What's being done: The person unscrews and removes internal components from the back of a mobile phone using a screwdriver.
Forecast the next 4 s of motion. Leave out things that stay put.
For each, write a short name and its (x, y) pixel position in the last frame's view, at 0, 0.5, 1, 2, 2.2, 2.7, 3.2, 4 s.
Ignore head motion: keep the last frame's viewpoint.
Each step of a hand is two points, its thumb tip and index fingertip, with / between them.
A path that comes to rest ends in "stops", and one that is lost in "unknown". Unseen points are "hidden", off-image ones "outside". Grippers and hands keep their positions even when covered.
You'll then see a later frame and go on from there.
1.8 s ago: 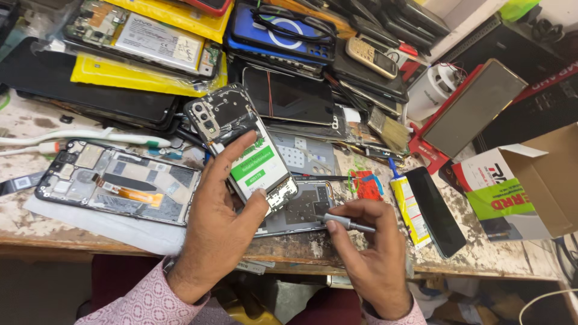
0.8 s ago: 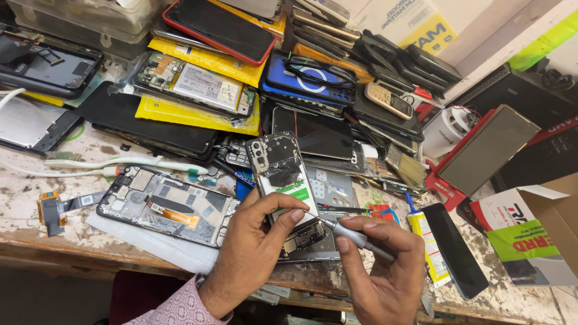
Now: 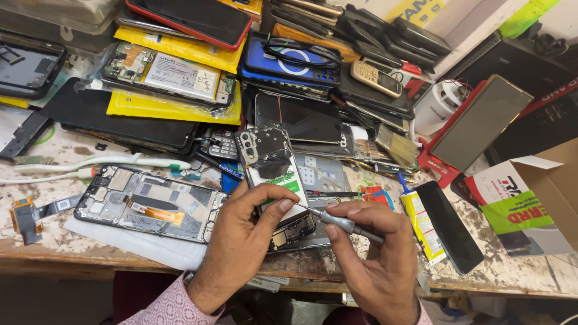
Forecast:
opened smartphone with green and white battery: (274, 185) (275, 186) (279, 188) (265, 175) stops
silver precision screwdriver: (341, 223) (343, 223) (345, 223) (338, 237) (334, 235) (333, 235) (341, 226) (335, 228)
left hand: (288, 204)/(292, 200) (289, 203)/(295, 201) (291, 204)/(298, 198) (283, 214)/(278, 162) stops
right hand: (331, 230)/(358, 215) (333, 232)/(360, 215) (333, 233)/(360, 216) (331, 244)/(346, 232) (328, 247)/(339, 232) (336, 248)/(333, 226) (335, 233)/(340, 210) (334, 230)/(342, 213)

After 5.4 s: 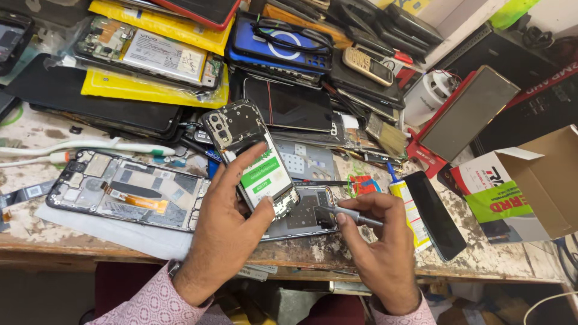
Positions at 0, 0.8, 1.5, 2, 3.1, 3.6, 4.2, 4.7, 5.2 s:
opened smartphone with green and white battery: (251, 162) (262, 173) (262, 175) (264, 175) (256, 165) (256, 165) (257, 165) (257, 166) (252, 163)
silver precision screwdriver: (352, 216) (338, 204) (332, 210) (340, 208) (348, 224) (346, 226) (327, 222) (333, 215) (333, 213)
left hand: (270, 202)/(264, 150) (282, 195)/(284, 187) (278, 192)/(282, 188) (277, 191)/(281, 174) (270, 203)/(269, 155) (269, 201)/(269, 154) (267, 202)/(269, 153) (264, 201)/(263, 149) (262, 200)/(259, 146)
right hand: (342, 217)/(364, 201) (329, 212)/(359, 195) (323, 217)/(350, 199) (332, 218)/(362, 201) (341, 231)/(362, 215) (337, 231)/(358, 217) (331, 240)/(335, 227) (333, 225)/(335, 203) (327, 224)/(332, 194)

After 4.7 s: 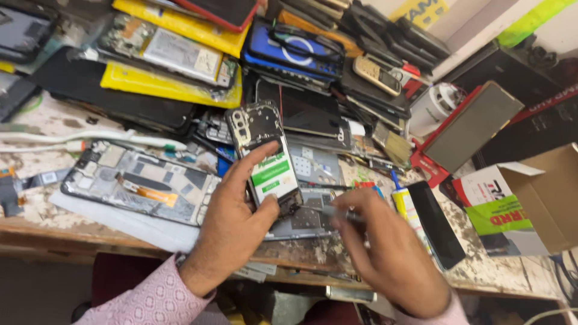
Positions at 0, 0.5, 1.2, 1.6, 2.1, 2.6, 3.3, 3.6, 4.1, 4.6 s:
opened smartphone with green and white battery: (265, 162) (261, 159) (261, 163) (262, 162) (261, 165) (258, 161) (256, 163) (268, 168) (272, 174) (272, 175)
silver precision screwdriver: (338, 213) (338, 212) (335, 212) (339, 216) (334, 212) (328, 208) (352, 224) (349, 209) (340, 206) (340, 207)
left hand: (270, 198)/(272, 146) (268, 196)/(268, 143) (270, 198)/(267, 143) (272, 197)/(270, 142) (270, 199)/(268, 144) (269, 197)/(265, 142) (272, 191)/(276, 159) (285, 189)/(291, 179) (287, 191)/(290, 187) (283, 189)/(288, 186)
right hand: (337, 223)/(340, 202) (331, 222)/(338, 192) (334, 221)/(340, 205) (331, 231)/(337, 221) (327, 219)/(334, 201) (324, 215)/(335, 199) (341, 223)/(357, 207) (345, 212)/(372, 194) (337, 208)/(362, 191) (336, 209)/(362, 193)

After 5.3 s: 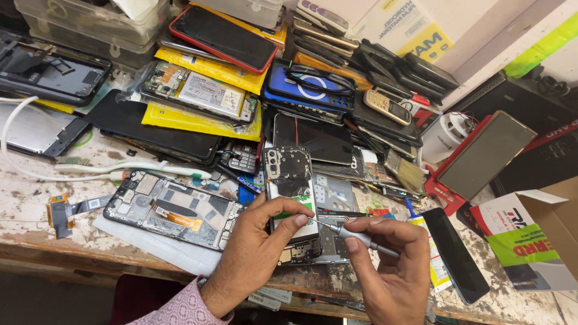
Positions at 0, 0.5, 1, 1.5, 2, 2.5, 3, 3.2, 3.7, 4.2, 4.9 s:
opened smartphone with green and white battery: (293, 204) (292, 207) (300, 222) (303, 229) stops
silver precision screwdriver: (358, 238) (361, 237) (385, 216) (380, 213) (358, 195) (345, 184) (338, 177) (335, 177) (340, 180) (334, 180) (329, 179)
left hand: (303, 217)/(308, 216) (303, 222)/(307, 191) (296, 220)/(278, 165) (301, 225)/(295, 189) (304, 227)/(301, 193) (302, 228)/(296, 191) (301, 223)/(292, 189) (301, 225)/(292, 191) (304, 226)/(297, 195) (300, 228)/(289, 193) (300, 229)/(296, 194)
right hand: (350, 243)/(378, 227) (357, 243)/(386, 228) (386, 223)/(414, 209) (369, 219)/(399, 205) (345, 201)/(369, 184) (342, 198)/(347, 171) (339, 190)/(341, 160) (338, 200)/(341, 166) (332, 185)/(335, 168) (334, 198)/(330, 169) (327, 194)/(321, 162)

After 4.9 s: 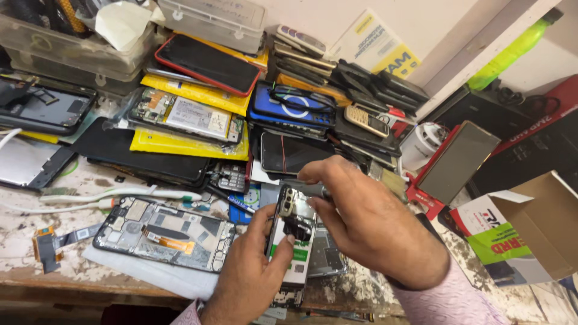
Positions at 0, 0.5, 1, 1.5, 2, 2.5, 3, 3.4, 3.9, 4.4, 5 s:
opened smartphone with green and white battery: (292, 244) (280, 228) (281, 223) (281, 226) (289, 231) (288, 234) stops
silver precision screwdriver: (314, 190) (380, 251) (353, 257) (351, 260) (363, 246) (354, 240) (352, 242) (359, 240) (364, 226) (346, 226) (334, 223)
left hand: (289, 241)/(282, 206) (273, 225)/(253, 178) (282, 224)/(289, 213) (288, 226)/(295, 218) (303, 239)/(308, 224) (302, 239)/(308, 232) (301, 238)/(307, 232) (298, 236)/(306, 225) (296, 239)/(304, 229) stops
right hand: (313, 204)/(306, 175) (368, 252)/(390, 238) (343, 260)/(355, 245) (341, 264)/(353, 249) (355, 249)/(378, 235) (350, 244)/(374, 227) (347, 249)/(372, 231) (355, 248)/(381, 233) (358, 233)/(380, 221) (336, 234)/(354, 221) (332, 238)/(336, 227)

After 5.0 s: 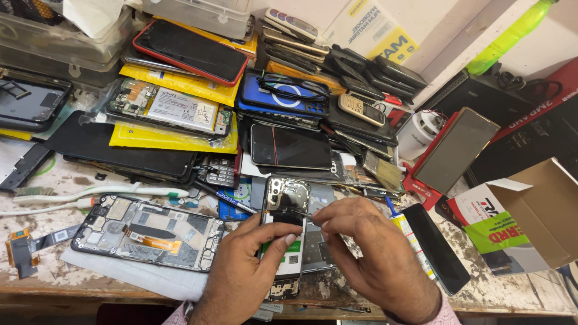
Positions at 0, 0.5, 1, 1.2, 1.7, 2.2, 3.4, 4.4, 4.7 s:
silver precision screwdriver: (327, 222) (325, 220) (321, 217) (322, 221) (324, 207) (324, 219) (347, 249) (341, 247) (357, 234)
left hand: (289, 238)/(298, 229) (288, 239)/(296, 233) (285, 239)/(292, 232) (286, 238)/(293, 231) (286, 241)/(293, 236) (286, 239)/(293, 232) (287, 234)/(294, 230) (290, 235)/(296, 229) (291, 236)/(299, 217)
right hand: (325, 238)/(329, 227) (326, 233)/(321, 207) (329, 244)/(324, 208) (326, 247)/(321, 214) (316, 214)/(320, 188) (324, 235)/(322, 206) (342, 258)/(363, 243) (334, 255)/(353, 243) (351, 242)/(371, 230)

